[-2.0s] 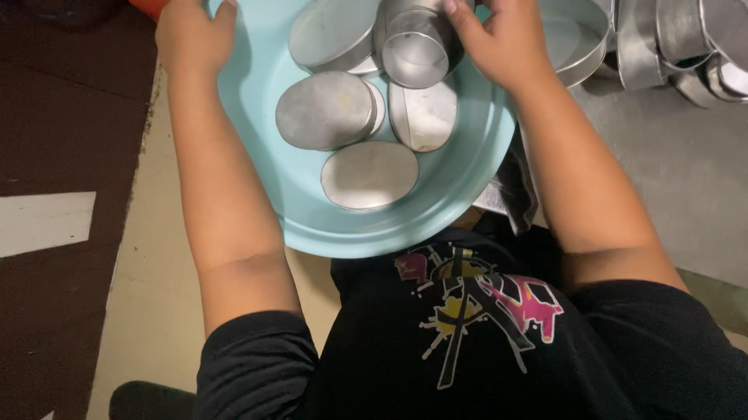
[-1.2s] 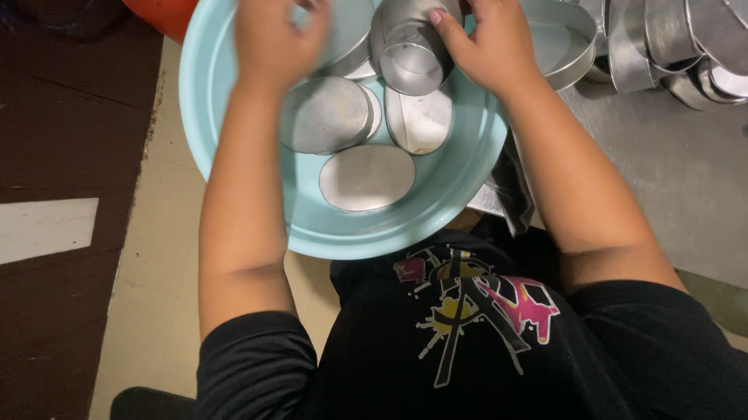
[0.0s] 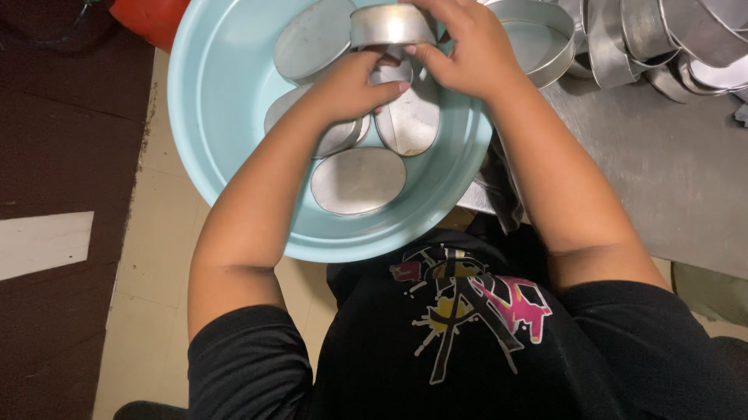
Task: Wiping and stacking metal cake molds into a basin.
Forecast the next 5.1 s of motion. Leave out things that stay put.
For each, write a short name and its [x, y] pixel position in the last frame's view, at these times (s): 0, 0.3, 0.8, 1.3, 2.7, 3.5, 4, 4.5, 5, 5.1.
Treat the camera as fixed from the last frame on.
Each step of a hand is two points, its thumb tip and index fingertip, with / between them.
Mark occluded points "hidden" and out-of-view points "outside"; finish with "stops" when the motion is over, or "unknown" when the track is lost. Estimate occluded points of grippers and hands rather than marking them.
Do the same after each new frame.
small round metal mold: [395, 75] [399, 75] [398, 70] [410, 84] [405, 83] [400, 91] [400, 91] [400, 91] hidden hidden
oval metal cake mold: [393, 28] [390, 27] [390, 19] [394, 15] [394, 23] [396, 22] [393, 47] [393, 62] [399, 85] [401, 84]
left hand: [406, 87]/[400, 65] [411, 83]/[398, 54] [399, 70]/[398, 70] [417, 89]/[393, 49] [412, 126]/[409, 59] [360, 15]/[338, 1] [371, 34]/[362, 11] [381, 45]/[368, 34] [380, 148]/[404, 71] [376, 154]/[401, 84]
right hand: [413, 52]/[410, 4] [415, 49]/[413, 1] [408, 41]/outside [413, 34]/outside [417, 34]/[428, 3] [417, 38]/[429, 3] [422, 61]/[407, 26] [410, 82]/[404, 42] [412, 53]/[412, 30] [414, 48]/[413, 28]

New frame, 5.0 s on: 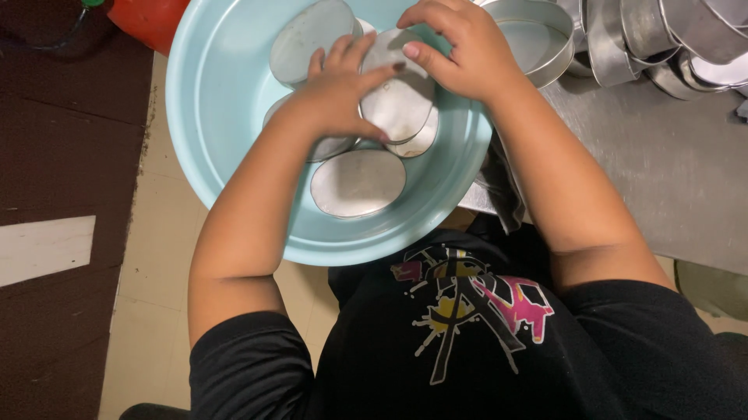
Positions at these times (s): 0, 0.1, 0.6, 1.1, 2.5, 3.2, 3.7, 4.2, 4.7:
light blue plastic basin: [328, 107] [328, 107] [328, 107] [328, 107] [355, 115] [359, 120] [361, 121] stops
oval metal cake mold: [533, 41] [533, 41] [533, 41] [533, 41] [533, 41] [531, 56] [590, 21] [291, 183] [341, 204]
left hand: [379, 149]/[402, 71] [374, 155]/[400, 84] [392, 137]/[400, 69] [373, 68]/[350, 11] [211, 35]/[214, 32] [219, 37]/[218, 23] stops
right hand: [409, 54]/[409, 31] [411, 48]/[410, 28] [414, 38]/[413, 25] [417, 32]/[417, 23] [432, 33]/[427, 27] [566, 46]/[584, 8] [607, 26]/[604, 4] [309, 178]/[281, 177] [355, 241]/[314, 230]

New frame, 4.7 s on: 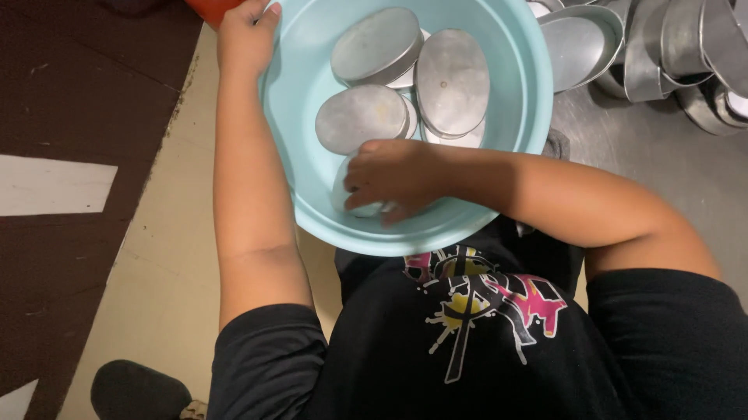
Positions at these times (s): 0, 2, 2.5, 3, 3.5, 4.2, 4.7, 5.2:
oval metal cake mold: [581, 47] hidden hidden [472, 5] [402, 28] [361, 83] [341, 58] [349, 65]

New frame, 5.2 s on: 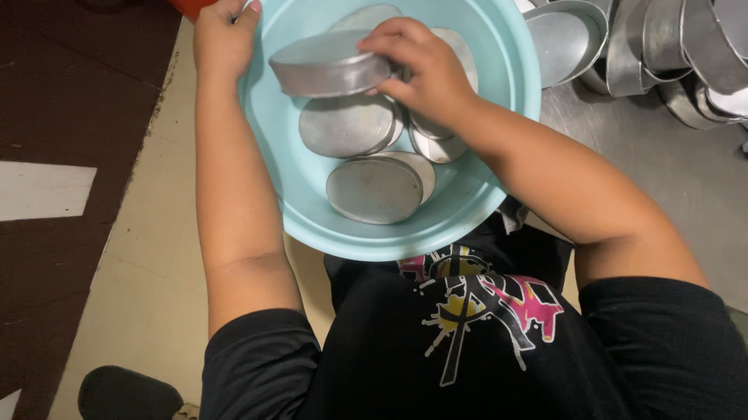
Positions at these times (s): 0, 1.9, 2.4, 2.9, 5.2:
light blue plastic basin: [390, 114] [395, 103] stops
oval metal cake mold: [333, 65] [325, 116] stops
oval metal cake mold: [567, 42] [559, 37] hidden hidden [342, 35]
left hand: [255, 4]/[251, 4] [265, 2]/outside outside stops
right hand: [376, 90]/[364, 50] [559, 3]/outside unknown

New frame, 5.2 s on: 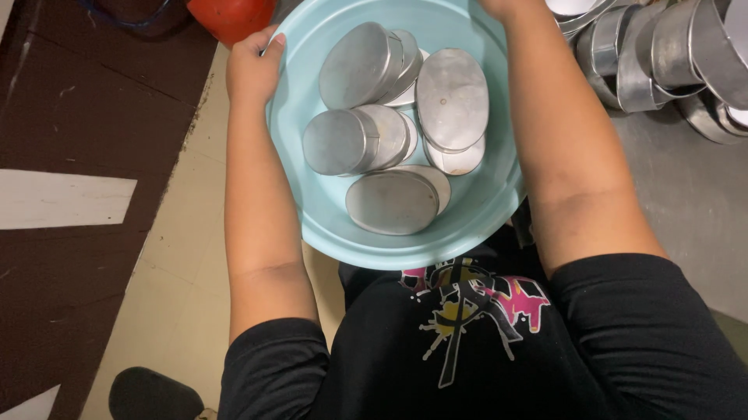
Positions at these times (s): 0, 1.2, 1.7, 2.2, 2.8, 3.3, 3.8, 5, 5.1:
oval metal cake mold: hidden hidden hidden hidden [390, 189] [379, 193] [357, 199] [356, 212] [358, 211]
left hand: [280, 38]/[277, 28] [278, 39]/[275, 31] [276, 40]/[271, 31] [270, 46]/[266, 41] stops

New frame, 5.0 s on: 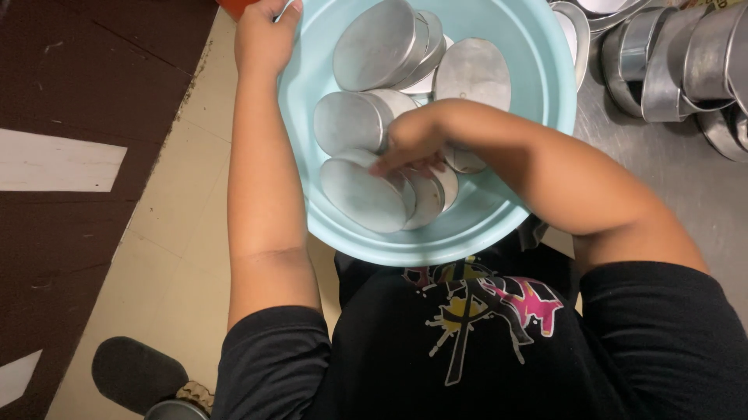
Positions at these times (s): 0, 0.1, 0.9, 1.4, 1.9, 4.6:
oval metal cake mold: [366, 191] [368, 191] [341, 167] [338, 162] [336, 157] [338, 154]
right hand: [370, 168]/[414, 176] [379, 179]/[423, 176] [356, 176]/[381, 154] [355, 177]/[366, 144] [369, 196]/[338, 169] unknown

